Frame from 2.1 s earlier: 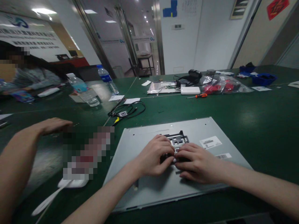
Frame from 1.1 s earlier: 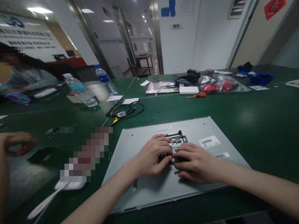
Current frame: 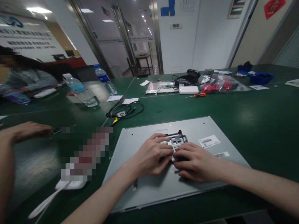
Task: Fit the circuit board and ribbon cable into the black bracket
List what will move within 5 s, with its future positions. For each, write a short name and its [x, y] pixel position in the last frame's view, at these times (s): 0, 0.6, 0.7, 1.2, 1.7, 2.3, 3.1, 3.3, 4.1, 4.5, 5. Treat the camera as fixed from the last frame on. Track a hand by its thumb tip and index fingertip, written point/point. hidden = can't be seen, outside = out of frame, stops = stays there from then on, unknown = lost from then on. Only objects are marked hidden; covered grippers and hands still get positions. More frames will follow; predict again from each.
left hand: [172, 158]/[176, 157] [172, 156]/[178, 156] [172, 156]/[177, 156] [172, 156]/[177, 156] [173, 155]/[177, 154] [173, 151]/[175, 153] stops
right hand: [179, 174]/[175, 168] [179, 174]/[174, 168] [179, 173]/[174, 168] [179, 174]/[175, 169] [180, 173]/[176, 168] [181, 168]/[174, 164] [179, 169]/[176, 168] [178, 171]/[176, 169] [179, 178]/[177, 171] stops

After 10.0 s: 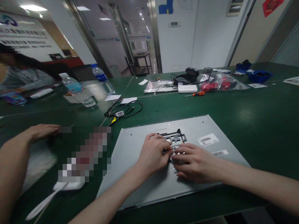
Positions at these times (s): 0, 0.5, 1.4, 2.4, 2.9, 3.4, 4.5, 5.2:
left hand: [172, 151]/[173, 153] [171, 152]/[173, 154] [171, 151]/[173, 155] [172, 152]/[174, 154] [174, 155]/[175, 152] [173, 153]/[172, 150] [170, 148]/[171, 148] [170, 146]/[170, 148]
right hand: [177, 175]/[177, 170] [181, 175]/[177, 171] [177, 172]/[175, 168] [178, 166]/[177, 167] [179, 166]/[175, 167] [179, 167]/[175, 166] [178, 167]/[174, 167] [177, 168]/[173, 168]

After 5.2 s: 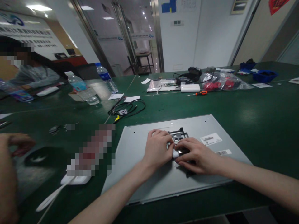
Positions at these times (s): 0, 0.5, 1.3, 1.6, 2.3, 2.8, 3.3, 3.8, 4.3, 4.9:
left hand: [173, 144]/[174, 145] [174, 144]/[175, 146] [177, 151]/[177, 151] [177, 156]/[177, 151] [175, 154]/[176, 151] [175, 148]/[176, 148] [175, 148]/[175, 148] [176, 148]/[176, 148] [177, 149]/[176, 150] [177, 154]/[178, 150]

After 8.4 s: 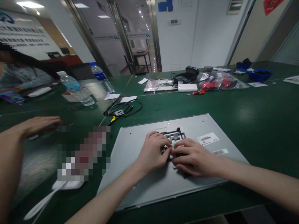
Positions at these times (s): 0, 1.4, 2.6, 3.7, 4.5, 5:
right hand: [178, 167]/[172, 165] [178, 174]/[174, 168] [177, 173]/[173, 167] [176, 175]/[176, 168] [176, 178]/[178, 171] [177, 178]/[175, 170]

